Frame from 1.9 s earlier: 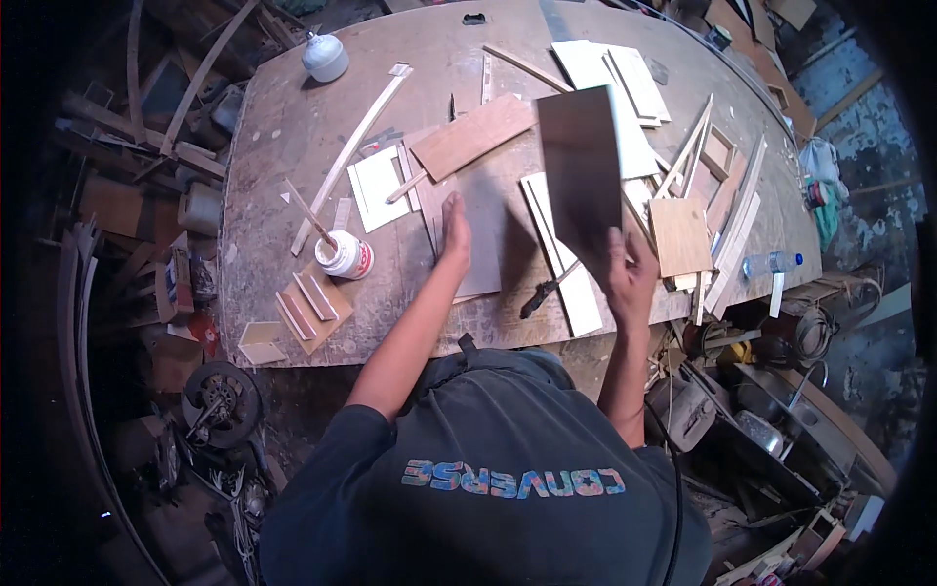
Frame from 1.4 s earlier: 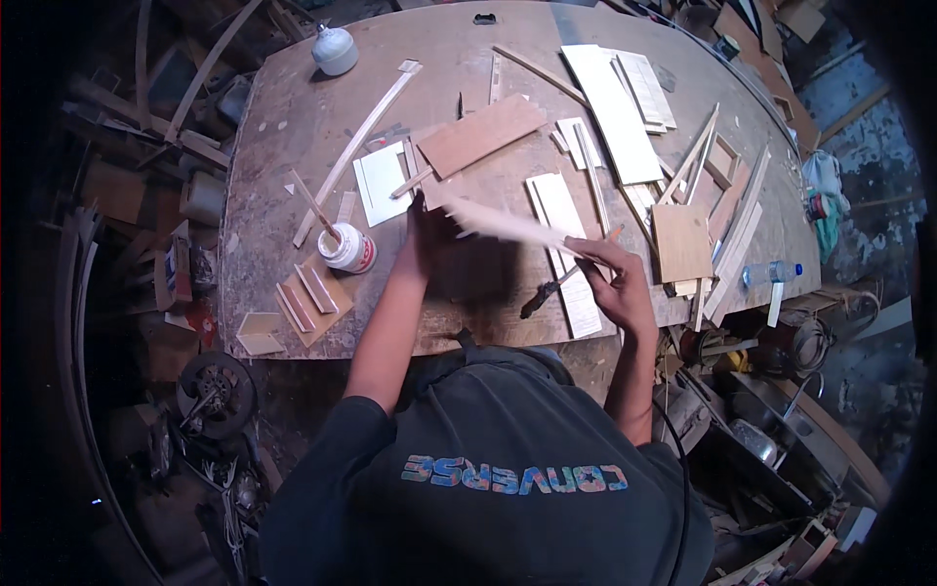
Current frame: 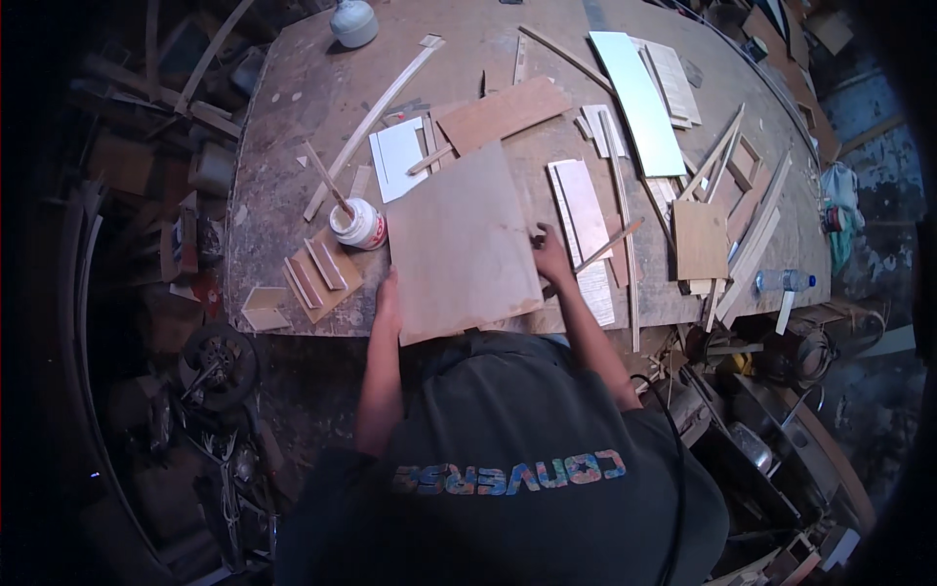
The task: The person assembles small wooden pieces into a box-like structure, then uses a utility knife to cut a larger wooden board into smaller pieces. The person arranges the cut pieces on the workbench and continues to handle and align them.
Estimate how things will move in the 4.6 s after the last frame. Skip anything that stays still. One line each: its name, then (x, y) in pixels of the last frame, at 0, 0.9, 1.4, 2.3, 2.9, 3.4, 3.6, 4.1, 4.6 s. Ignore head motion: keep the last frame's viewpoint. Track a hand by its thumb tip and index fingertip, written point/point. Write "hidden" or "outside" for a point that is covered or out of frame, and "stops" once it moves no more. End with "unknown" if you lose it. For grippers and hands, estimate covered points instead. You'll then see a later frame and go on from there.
large plywood board with one dark face: (463, 245) (489, 245) (500, 250) (503, 244) (504, 252) (498, 253) stops
small brown plywood panel: hidden (581, 189) (502, 202) (458, 207) (463, 219) (455, 220) (448, 218) stops
left hand: (393, 265)/(411, 267) (418, 235)/(424, 240) (440, 239)/(438, 238) (448, 217)/(434, 204) (449, 222)/(434, 204) (435, 217)/(425, 205) stops
right hand: (521, 242)/(540, 222) (598, 202)/(604, 191) (540, 199)/(547, 200) (512, 197)/(524, 182) (542, 212)/(568, 197) (520, 208)/(541, 184) (469, 222)/(481, 194) (465, 231)/(474, 199) (465, 232)/(487, 196)

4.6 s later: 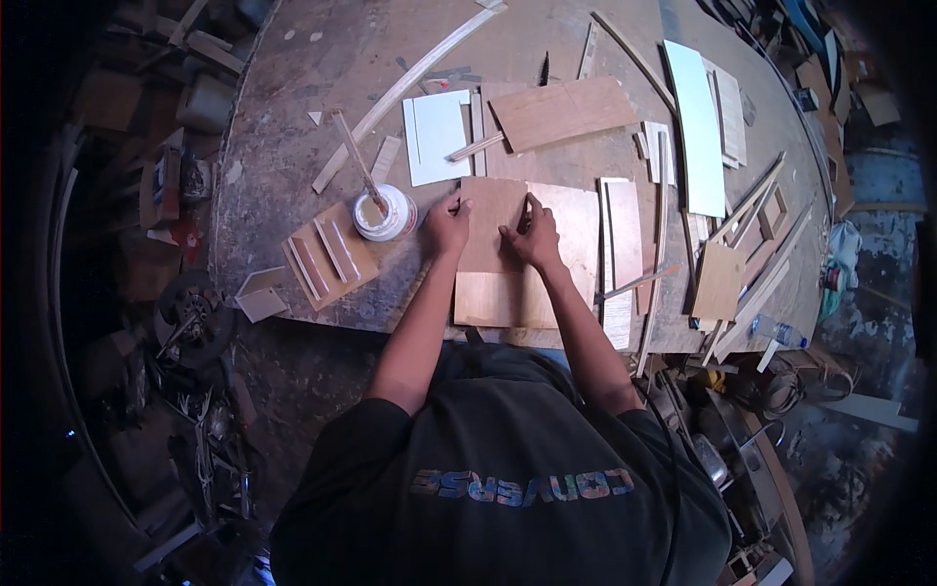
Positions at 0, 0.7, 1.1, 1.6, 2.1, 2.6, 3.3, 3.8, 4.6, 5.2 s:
large plywood board with one dark face: (527, 256) (554, 270) (575, 319) (598, 359) (585, 369) (596, 370) (598, 374) (597, 369) (578, 263) (551, 267)
small brown plywood panel: (492, 224) (526, 246) (560, 282) (590, 312) (588, 324) (605, 318) (615, 328) (603, 306) (518, 204) (481, 222)
left hand: (470, 203)/(459, 191) (501, 213)/(492, 196) (535, 270)/(530, 232) (543, 319)/(564, 279) (540, 334)/(560, 300) (531, 330)/(543, 288) (531, 334)/(545, 303) (507, 293)/(498, 284) (493, 202)/(493, 190) (462, 221)/(440, 197)
right hand: (502, 231)/(531, 195) (519, 186)/(515, 180) (576, 243)/(571, 225) (647, 277)/(645, 253) (651, 298)/(653, 270) (663, 294)/(673, 261) (683, 304)/(694, 267) (670, 284)/(676, 244) (671, 223)/(685, 211) (601, 287)/(608, 293)

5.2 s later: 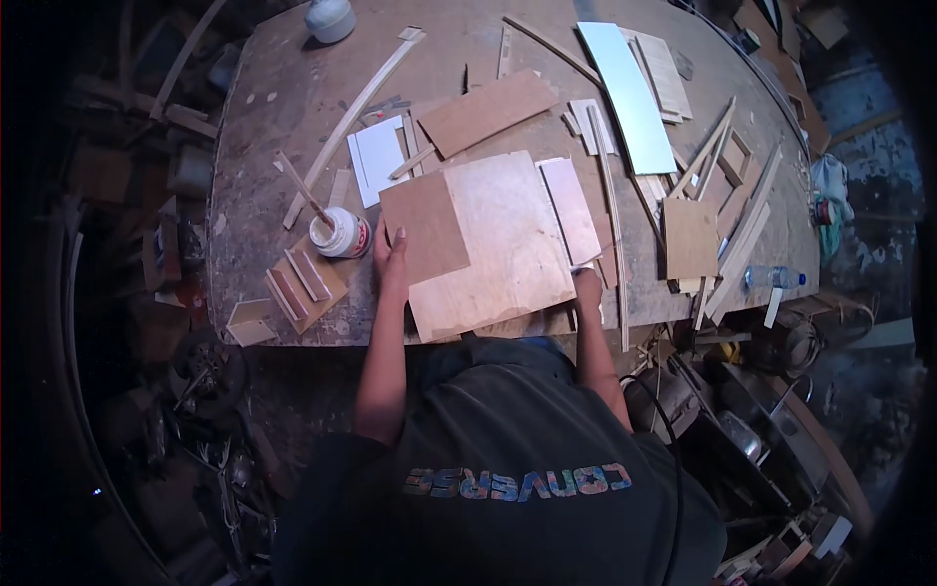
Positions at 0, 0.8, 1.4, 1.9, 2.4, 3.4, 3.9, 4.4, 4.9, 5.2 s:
large plywood board with one dark face: (479, 246) (511, 254) (516, 239) stops
small brown plywood panel: (425, 227) (462, 225) (487, 215) (481, 226) stops
long saw knife with black handle: (589, 264) (643, 255) (573, 213) (537, 191) (518, 185) (517, 183) (518, 182) (516, 194) (512, 200) (511, 202)
left hand: (404, 229)/(386, 213) (441, 223)/(439, 215) (472, 215)/(456, 204) (464, 230)/(442, 219) (473, 229)/(443, 208) (461, 229)/(446, 231) (494, 214)/(486, 203) (497, 212)/(488, 192) unknown
right hand: (565, 269)/(575, 275) (637, 265)/(633, 255) (569, 239)/(571, 227) (543, 230)/(551, 213) (508, 228)/(537, 206) (508, 228)/(541, 205) (508, 228)/(543, 205) (522, 241)/(526, 220) (523, 251)/(526, 219) (523, 256)/(525, 222)

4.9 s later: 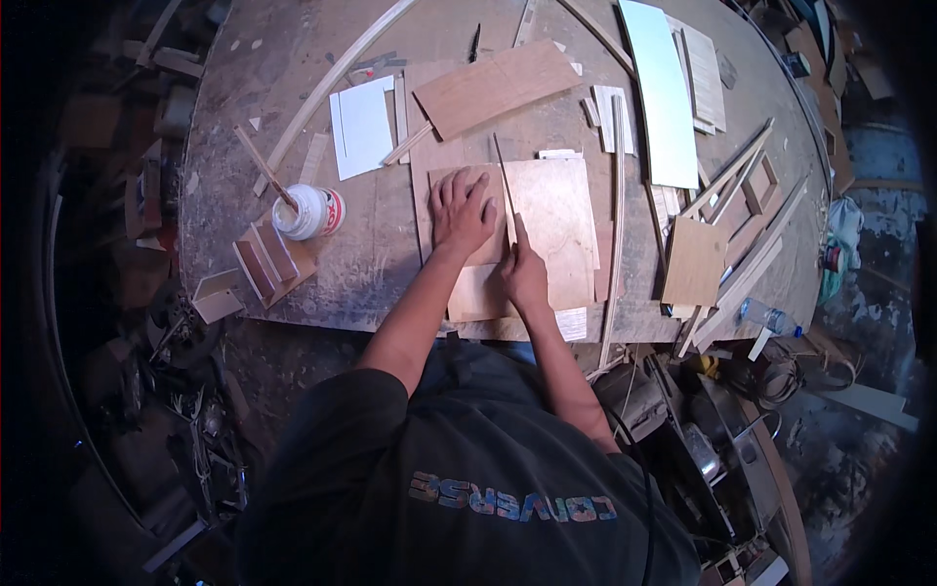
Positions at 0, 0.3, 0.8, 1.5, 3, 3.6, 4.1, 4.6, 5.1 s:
long saw knife with black handle: (507, 198) (505, 199) (508, 189) (585, 231) stops
small dark utility knife: hidden hidden hidden (663, 311) (583, 244) (508, 170) (506, 172) (506, 189) (515, 258)
right hand: (511, 250)/(520, 215) (510, 256)/(518, 218) (512, 240)/(522, 203) (650, 309)/(666, 315) (576, 243)/(580, 238) (505, 173)/(509, 167) (506, 181)/(508, 174) (507, 200)/(509, 193) (516, 278)/(516, 261)

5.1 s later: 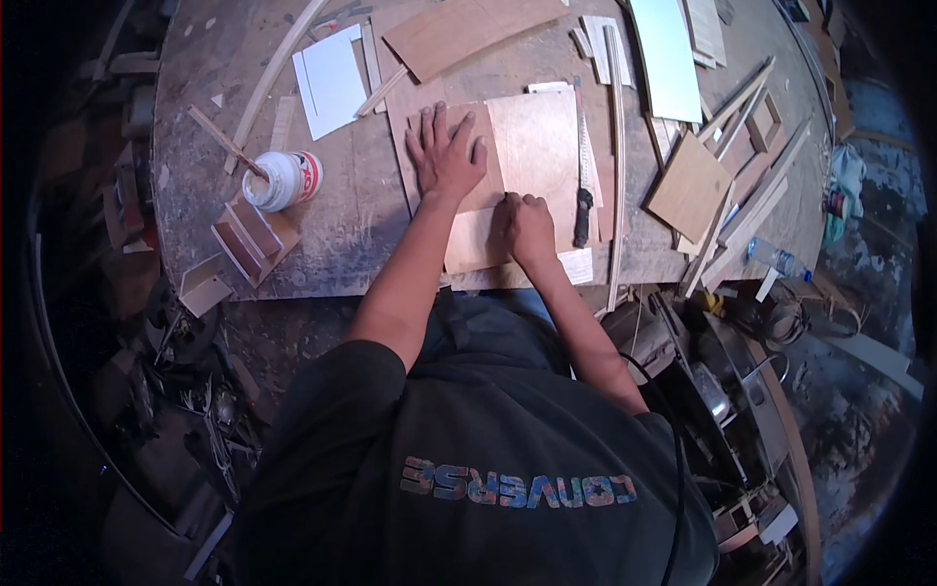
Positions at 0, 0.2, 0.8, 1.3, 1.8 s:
long saw knife with black handle: (586, 173) (586, 173) (586, 173) (580, 174) (545, 157)
small dark utility knife: (511, 201) (510, 227) (580, 256) hidden hidden
right hand: (514, 221)/(512, 204) (515, 247)/(513, 229) (582, 257)/(587, 249) (567, 208)/(586, 200) (550, 201)/(556, 183)

